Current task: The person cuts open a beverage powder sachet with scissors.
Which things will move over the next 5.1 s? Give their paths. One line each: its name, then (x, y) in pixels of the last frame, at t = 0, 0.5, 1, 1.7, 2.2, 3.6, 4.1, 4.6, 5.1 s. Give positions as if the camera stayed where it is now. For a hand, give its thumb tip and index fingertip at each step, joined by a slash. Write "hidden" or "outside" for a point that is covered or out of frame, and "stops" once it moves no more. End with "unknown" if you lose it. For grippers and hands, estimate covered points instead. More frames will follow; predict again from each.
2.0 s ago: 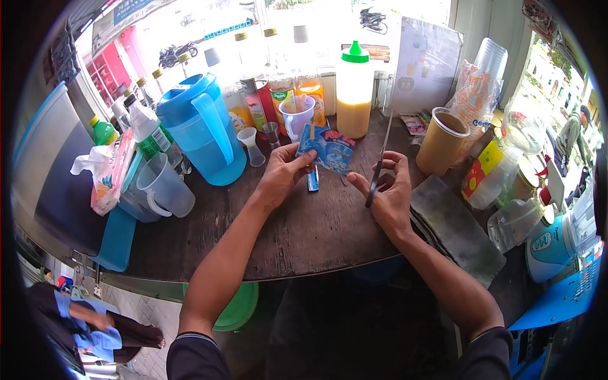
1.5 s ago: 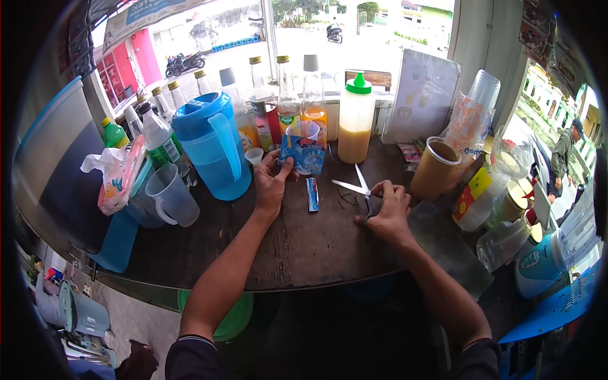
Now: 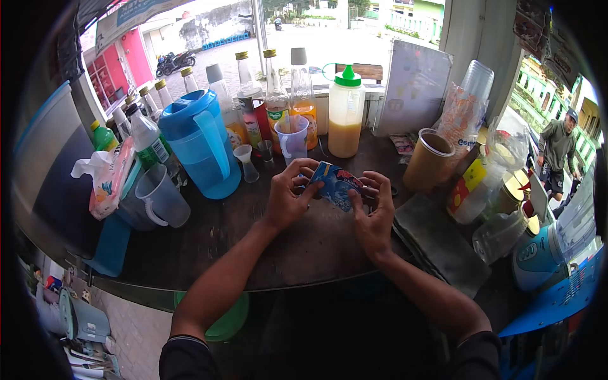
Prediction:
blue drink powder sachet: (335, 185) (343, 194) (340, 201) (341, 206) (337, 204) (331, 193) (331, 194) (327, 199) (328, 199)
left hand: (321, 184)/(318, 165) (331, 197)/(331, 174) (334, 201)/(337, 180) (337, 203)/(340, 187) (329, 195)/(328, 188) (316, 181)/(311, 181) (319, 185)/(312, 184) stops
right hand: (352, 191)/(363, 176) (349, 196)/(354, 180) (351, 193)/(354, 191) (351, 194)/(354, 191) (349, 193)/(357, 184) (350, 193)/(348, 188) (348, 192)/(348, 188) (343, 196)/(346, 195) (344, 194)/(347, 193)

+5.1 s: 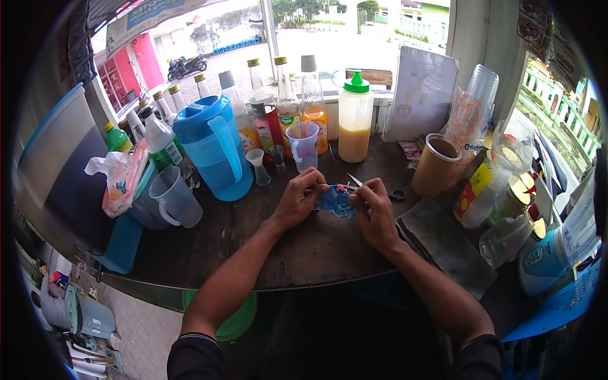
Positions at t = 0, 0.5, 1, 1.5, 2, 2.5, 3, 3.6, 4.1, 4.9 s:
blue drink powder sachet: (337, 202) (335, 203) (334, 204) (341, 186) (341, 195) (338, 201) (338, 201) (344, 194) (344, 194) (336, 203)
left hand: (330, 186)/(321, 190) (329, 187)/(322, 190) (327, 195)/(318, 191) (324, 191)/(325, 185) (323, 194)/(329, 191) (330, 207)/(329, 196) (327, 205)/(330, 198) (330, 200)/(331, 188) (327, 197)/(332, 192) (325, 190)/(319, 192)
right hand: (352, 197)/(355, 196) (349, 198)/(351, 200) (348, 204)/(353, 200) (355, 198)/(359, 190) (356, 201)/(360, 192) (356, 204)/(356, 198) (353, 212)/(349, 205) (362, 203)/(365, 192) (363, 200)/(369, 192) (352, 198)/(356, 199)

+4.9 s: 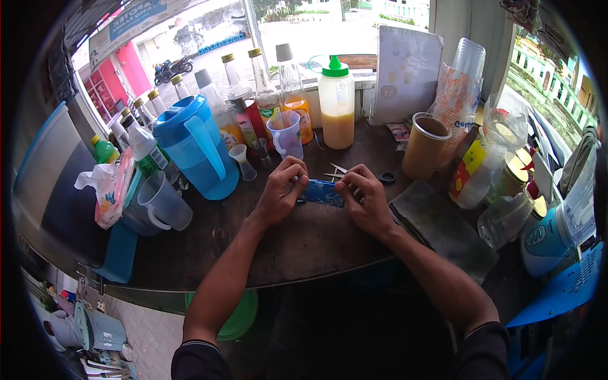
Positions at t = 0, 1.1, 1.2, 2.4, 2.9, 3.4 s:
blue drink powder sachet: (322, 193) (314, 201) (312, 205) (310, 208) stops
left hand: (309, 180)/(304, 182) (302, 185)/(297, 196) (304, 187)/(294, 198) (300, 180)/(302, 194) (296, 175)/(302, 189) (300, 183)/(300, 199)
right hand: (338, 186)/(343, 187) (331, 194)/(337, 195) (329, 199)/(336, 198) (330, 206)/(332, 209) (331, 205)/(333, 211) (330, 207)/(336, 216)

